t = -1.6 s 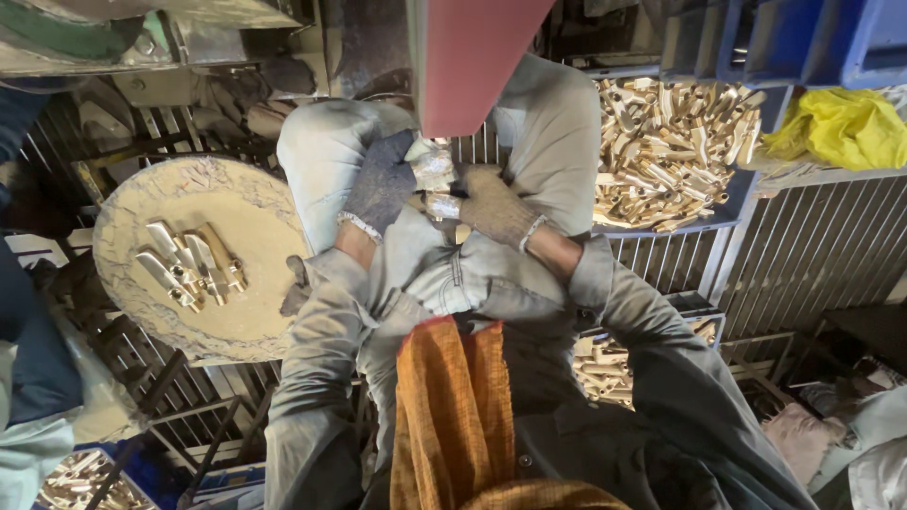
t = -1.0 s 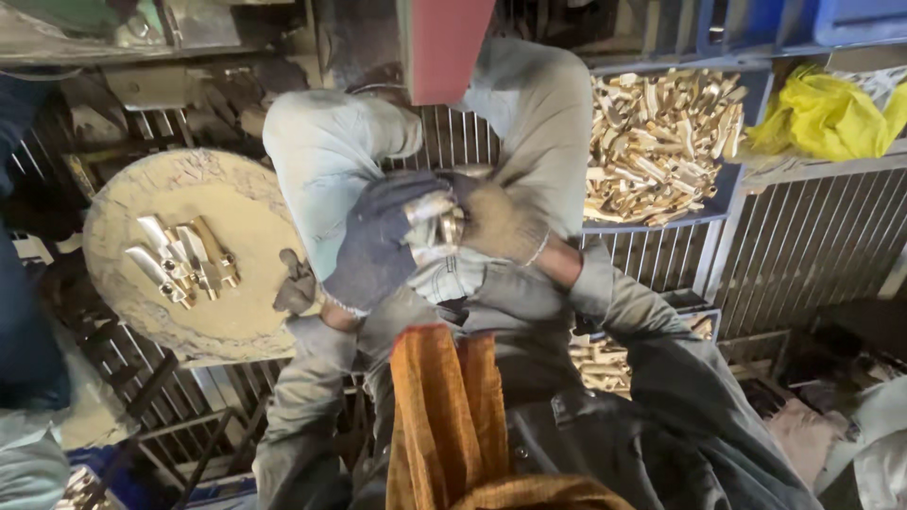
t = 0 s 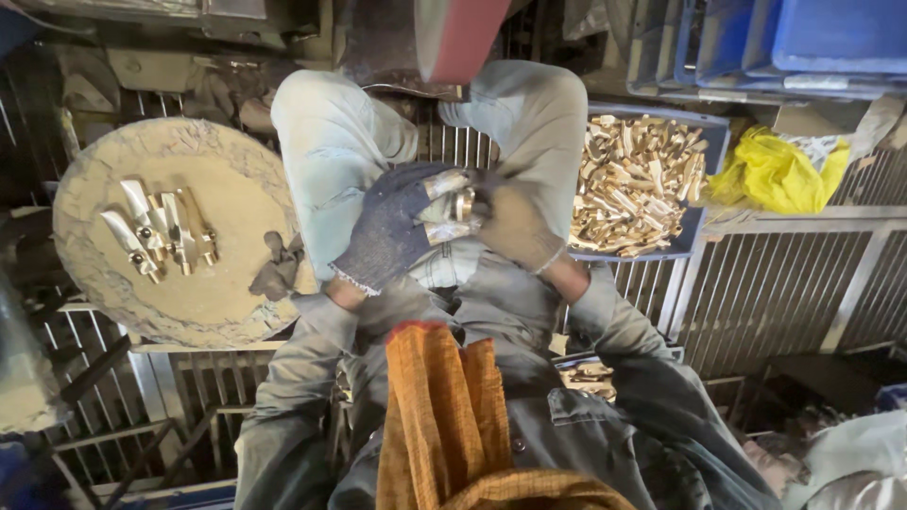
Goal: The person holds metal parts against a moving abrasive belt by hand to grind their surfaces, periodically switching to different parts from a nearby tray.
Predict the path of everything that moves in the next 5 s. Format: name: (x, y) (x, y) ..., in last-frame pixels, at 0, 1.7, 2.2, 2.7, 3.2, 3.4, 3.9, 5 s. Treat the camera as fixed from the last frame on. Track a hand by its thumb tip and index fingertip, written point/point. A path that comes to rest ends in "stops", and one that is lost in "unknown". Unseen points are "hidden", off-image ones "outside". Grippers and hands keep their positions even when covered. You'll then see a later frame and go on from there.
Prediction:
brass faucet body: (177, 231) (193, 230) (206, 216) (206, 207) (284, 216) (392, 239) (487, 219) (493, 191)
left hand: (460, 235)/(468, 203) (255, 252)/(238, 255) (266, 232)/(255, 227) (249, 205)/(242, 211) (295, 265)/(303, 258) (364, 305)/(378, 286) (379, 242)/(377, 191) (434, 206)/(436, 159)

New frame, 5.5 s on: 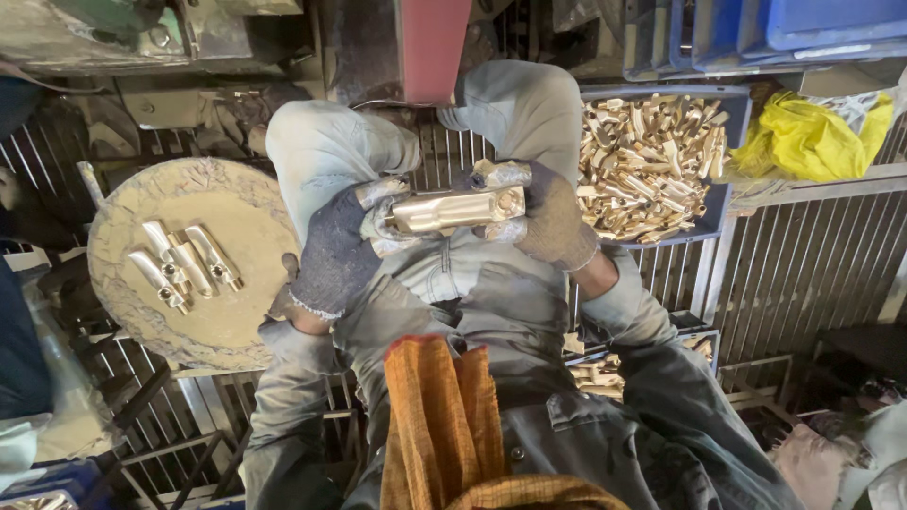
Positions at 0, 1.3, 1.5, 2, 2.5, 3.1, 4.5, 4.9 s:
brass faucet body: (456, 210) (450, 112) (448, 111) (443, 103) (471, 177) (447, 241) (440, 121) (436, 112)
left hand: (410, 233)/(396, 186) (426, 141)/(417, 125) (420, 141)/(414, 126) (417, 130)/(419, 126) (443, 206)/(417, 165) (391, 231)/(395, 221) (386, 144)/(384, 128) (385, 131)/(378, 121)
right hand: (475, 233)/(485, 176) (467, 94)/(471, 72) (465, 94)/(472, 83) (453, 68)/(457, 68) (491, 186)/(483, 153) (427, 230)/(404, 197) (455, 132)/(463, 103) (450, 111)/(461, 98)

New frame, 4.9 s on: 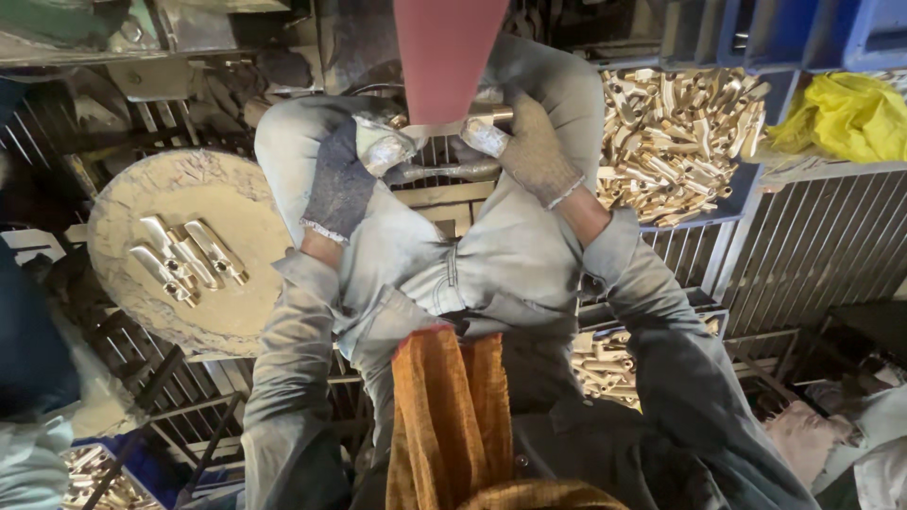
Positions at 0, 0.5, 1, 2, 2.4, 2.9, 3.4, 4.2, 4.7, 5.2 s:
brass faucet body: (451, 123) (447, 115) (448, 117) (464, 261) (463, 209) (459, 127) (443, 120) (438, 110) (440, 131) (414, 257)
left hand: (394, 146)/(387, 132) (393, 135)/(393, 127) (396, 139)/(397, 128) (388, 276)/(381, 238) (404, 232)/(397, 194) (399, 151)/(399, 140) (388, 136)/(391, 126) (385, 130)/(393, 115) (381, 147)/(384, 128) (359, 258)/(380, 220)
right hand: (466, 127)/(479, 104) (463, 105)/(472, 97) (460, 116)/(472, 101) (491, 291)/(497, 224) (487, 226)/(495, 180) (470, 141)/(492, 97) (453, 124)/(467, 93) (452, 111)/(460, 94) (450, 148)/(462, 120) (436, 297)/(447, 251)

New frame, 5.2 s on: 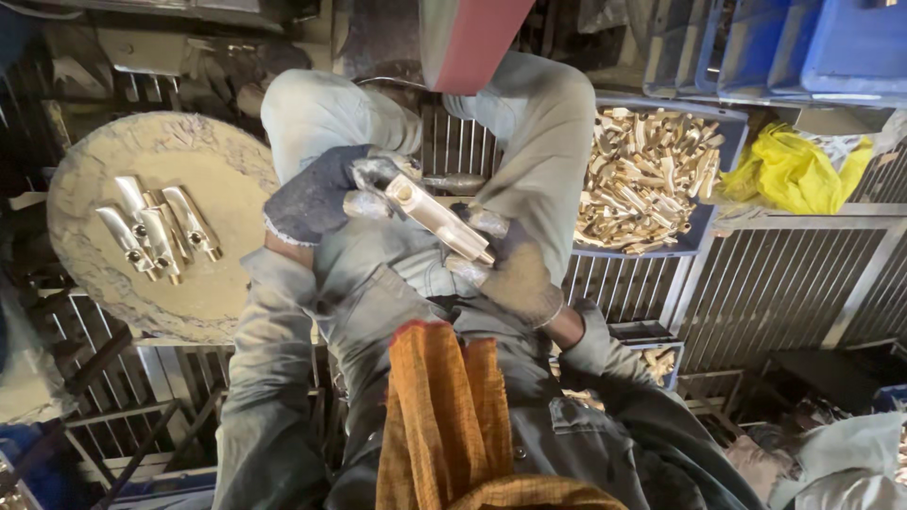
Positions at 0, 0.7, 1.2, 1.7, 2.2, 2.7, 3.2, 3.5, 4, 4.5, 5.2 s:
brass faucet body: (438, 218) (463, 205) (461, 137) (460, 118) (458, 166) (463, 215) (448, 232) (457, 209) (449, 141) (451, 139) (516, 171)
left hand: (390, 208)/(411, 177) (425, 197)/(437, 170) (427, 135)/(436, 123) (428, 125)/(433, 109) (435, 175)/(443, 144) (432, 218)/(454, 171) (444, 259)/(457, 204) (470, 238)/(466, 174) (452, 139)/(447, 112) (445, 124)/(446, 109) (412, 175)/(420, 158)
right hand: (453, 264)/(467, 220) (463, 259)/(456, 214) (457, 160)/(448, 156) (460, 118)/(447, 117) (458, 208)/(453, 166) (462, 272)/(451, 222) (469, 266)/(459, 216) (456, 218)/(453, 175) (445, 174)/(455, 161) (447, 163)/(446, 151) (485, 203)/(488, 162)

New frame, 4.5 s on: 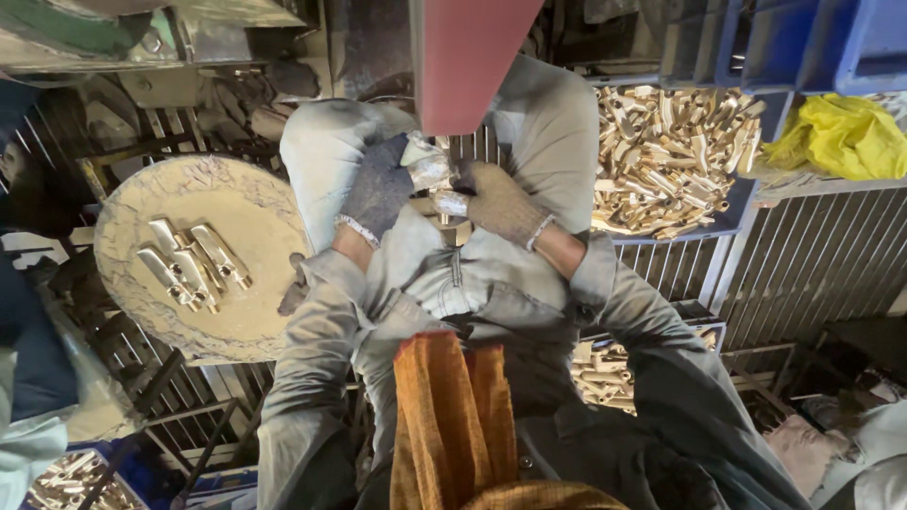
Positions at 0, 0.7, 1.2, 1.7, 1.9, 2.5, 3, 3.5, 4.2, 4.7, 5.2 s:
brass faucet body: (444, 177) (509, 212) (453, 255) (442, 265) (438, 265) (460, 233) (456, 166) (452, 162) (454, 151) (448, 160) (450, 167)
left hand: (435, 164)/(436, 147) (399, 234)/(408, 212) (407, 278)/(403, 241) (400, 280)/(403, 228) (404, 281)/(404, 225) (429, 238)/(435, 202) (421, 157)/(433, 147) (422, 145)/(433, 136) (436, 181)/(431, 143) (438, 176)/(436, 152) (437, 188)/(433, 155)
right hand: (440, 203)/(441, 188) (479, 245)/(479, 205) (488, 288)/(476, 230) (474, 297)/(484, 249) (469, 306)/(482, 261) (477, 291)/(503, 261) (457, 200)/(485, 194) (452, 183)/(484, 184) (450, 188)/(480, 179) (447, 189)/(473, 180) (452, 205)/(473, 190)

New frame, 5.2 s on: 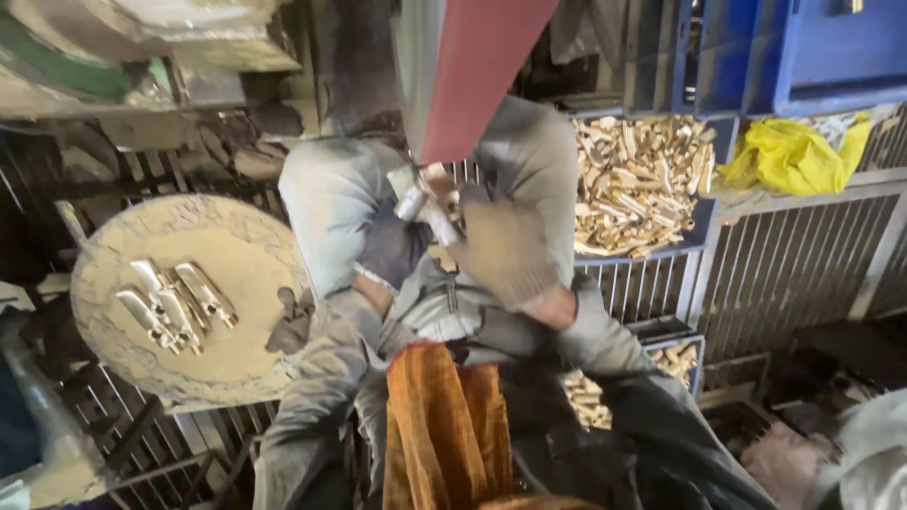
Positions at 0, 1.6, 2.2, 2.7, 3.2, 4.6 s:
brass faucet body: (442, 193) (477, 261) hidden hidden hidden hidden
brass faucet body: (207, 293) (207, 293) (207, 293) (197, 283) (199, 278) (478, 256)
left hand: (429, 214)/(425, 182) (406, 298)/(413, 255) (231, 310)/(199, 296) (215, 317)/(181, 329) (224, 299)/(203, 310) (392, 325)/(389, 265)
right hand: (447, 227)/(466, 212) (517, 293)/(524, 263) unknown

